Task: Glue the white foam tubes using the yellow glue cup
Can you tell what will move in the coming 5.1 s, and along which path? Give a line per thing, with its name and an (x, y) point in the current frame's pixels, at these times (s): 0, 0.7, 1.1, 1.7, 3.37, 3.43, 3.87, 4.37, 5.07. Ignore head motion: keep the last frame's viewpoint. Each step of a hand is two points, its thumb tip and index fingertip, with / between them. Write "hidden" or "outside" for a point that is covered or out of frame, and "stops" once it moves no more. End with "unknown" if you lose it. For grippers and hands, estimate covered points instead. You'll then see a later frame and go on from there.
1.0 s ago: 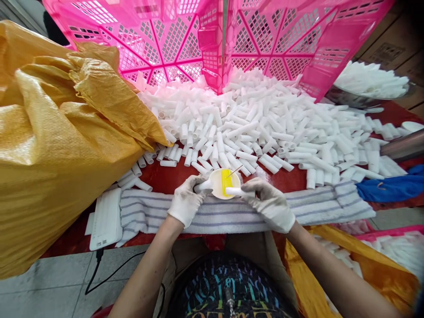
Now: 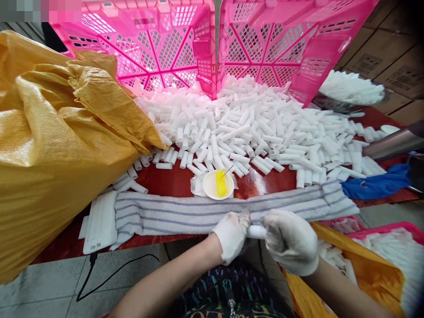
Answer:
white foam tube: hidden hidden (184, 179) (194, 180) (254, 217) (263, 216) hidden hidden hidden
white foam tube: hidden hidden (246, 179) (226, 186) (268, 216) (280, 214) hidden hidden hidden
left hand: (253, 210)/(252, 238) (180, 175)/(182, 168) (186, 182)/(188, 175) (196, 181)/(194, 176) (256, 204)/(257, 213) (262, 209)/(261, 207) (185, 159)/(183, 154) (182, 176)/(179, 168) (180, 172)/(173, 167)

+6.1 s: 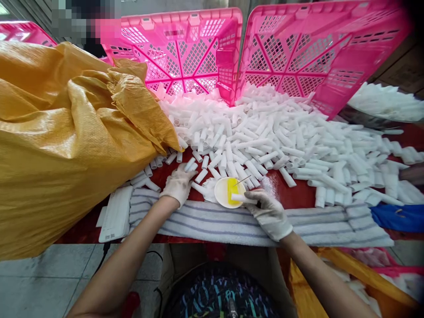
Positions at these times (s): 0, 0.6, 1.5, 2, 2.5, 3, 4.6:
white foam tube: (243, 199) (243, 203) (243, 190) (249, 195) (254, 233) hidden hidden
white foam tube: hidden (192, 181) (212, 187) (224, 199) (240, 231) hidden hidden
left hand: (192, 179)/(196, 174) (196, 180)/(195, 175) (221, 192)/(218, 182) (233, 206)/(231, 196) (251, 209)/(246, 232) (179, 171)/(186, 162) (205, 165)/(210, 156)
right hand: (245, 202)/(246, 194) (247, 206)/(247, 198) (256, 184)/(251, 182) (259, 190)/(257, 186) (253, 223)/(258, 231) (298, 235)/(297, 226) (264, 210)/(263, 199)

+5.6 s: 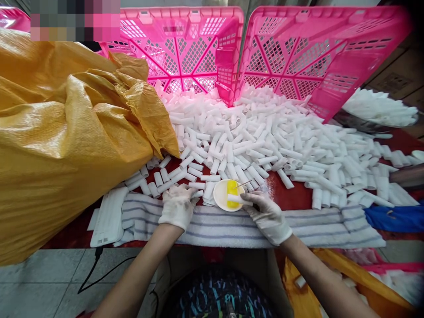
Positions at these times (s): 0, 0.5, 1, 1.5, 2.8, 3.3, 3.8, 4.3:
white foam tube: (238, 199) (242, 207) (257, 201) (251, 208) hidden hidden hidden hidden
white foam tube: (196, 193) (194, 192) (195, 195) (228, 210) hidden hidden hidden hidden
left hand: (200, 196)/(196, 194) (192, 188)/(195, 186) (203, 186)/(207, 178) (230, 210)/(231, 200) (180, 191)/(179, 183) (207, 191)/(205, 184) (209, 193)/(201, 188) (210, 198)/(208, 190)
right hand: (242, 205)/(241, 195) (243, 211)/(245, 208) (268, 196)/(264, 193) (259, 200)/(254, 199) unknown

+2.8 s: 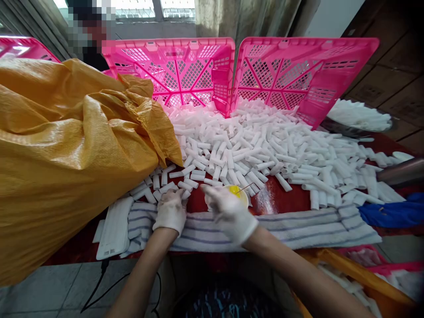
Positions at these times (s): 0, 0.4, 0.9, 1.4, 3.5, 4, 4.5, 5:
white foam tube: hidden hidden hidden hidden hidden hidden (299, 141) (269, 182)
left hand: (186, 198)/(184, 190) (212, 196)/(209, 190) (214, 198)/(206, 194) (216, 203)/(213, 195) (212, 192)/(207, 189) (211, 197)/(208, 191) (210, 194)/(207, 186) (209, 194)/(205, 190)

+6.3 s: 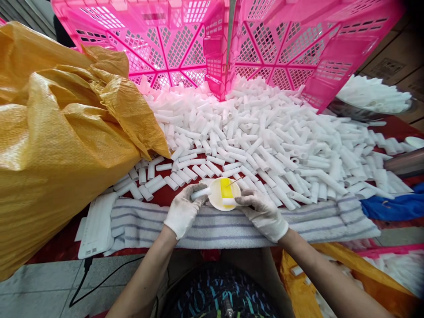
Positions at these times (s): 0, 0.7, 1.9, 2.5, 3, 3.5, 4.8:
white foam tube: (201, 193) (220, 225) hidden hidden hidden hidden hidden
white foam tube: hidden hidden (174, 184) (179, 187) (184, 181) (198, 188) (227, 233)
white foam tube: hidden hidden hidden hidden (234, 190) (232, 194) (243, 235)
left hand: (208, 195)/(205, 186) (230, 211)/(229, 231) (169, 190)/(176, 178) (178, 189)/(183, 180) (190, 184)/(185, 175) (202, 190)/(200, 185) (234, 212)/(234, 241)

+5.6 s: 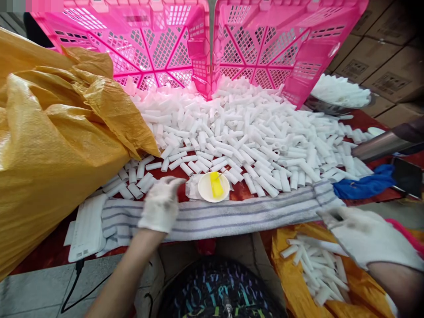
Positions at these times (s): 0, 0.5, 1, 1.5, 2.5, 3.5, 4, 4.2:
white foam tube: hidden (181, 178) (180, 177) (191, 188) (203, 193) (232, 220) hidden hidden
white foam tube: hidden hidden (220, 180) (221, 186) (226, 192) (247, 219) hidden hidden
left hand: (177, 189)/(186, 182) (181, 182)/(183, 173) (182, 181)/(180, 167) (196, 190)/(186, 185) (209, 196)/(205, 189) (236, 203)/(239, 224) (175, 172)/(181, 167) (181, 176)/(184, 173)
right hand: (316, 208)/(318, 211) (267, 153)/(263, 156) (228, 176)/(226, 175) (226, 187)/(224, 184) (234, 188)/(233, 186) (254, 204)/(249, 213) unknown

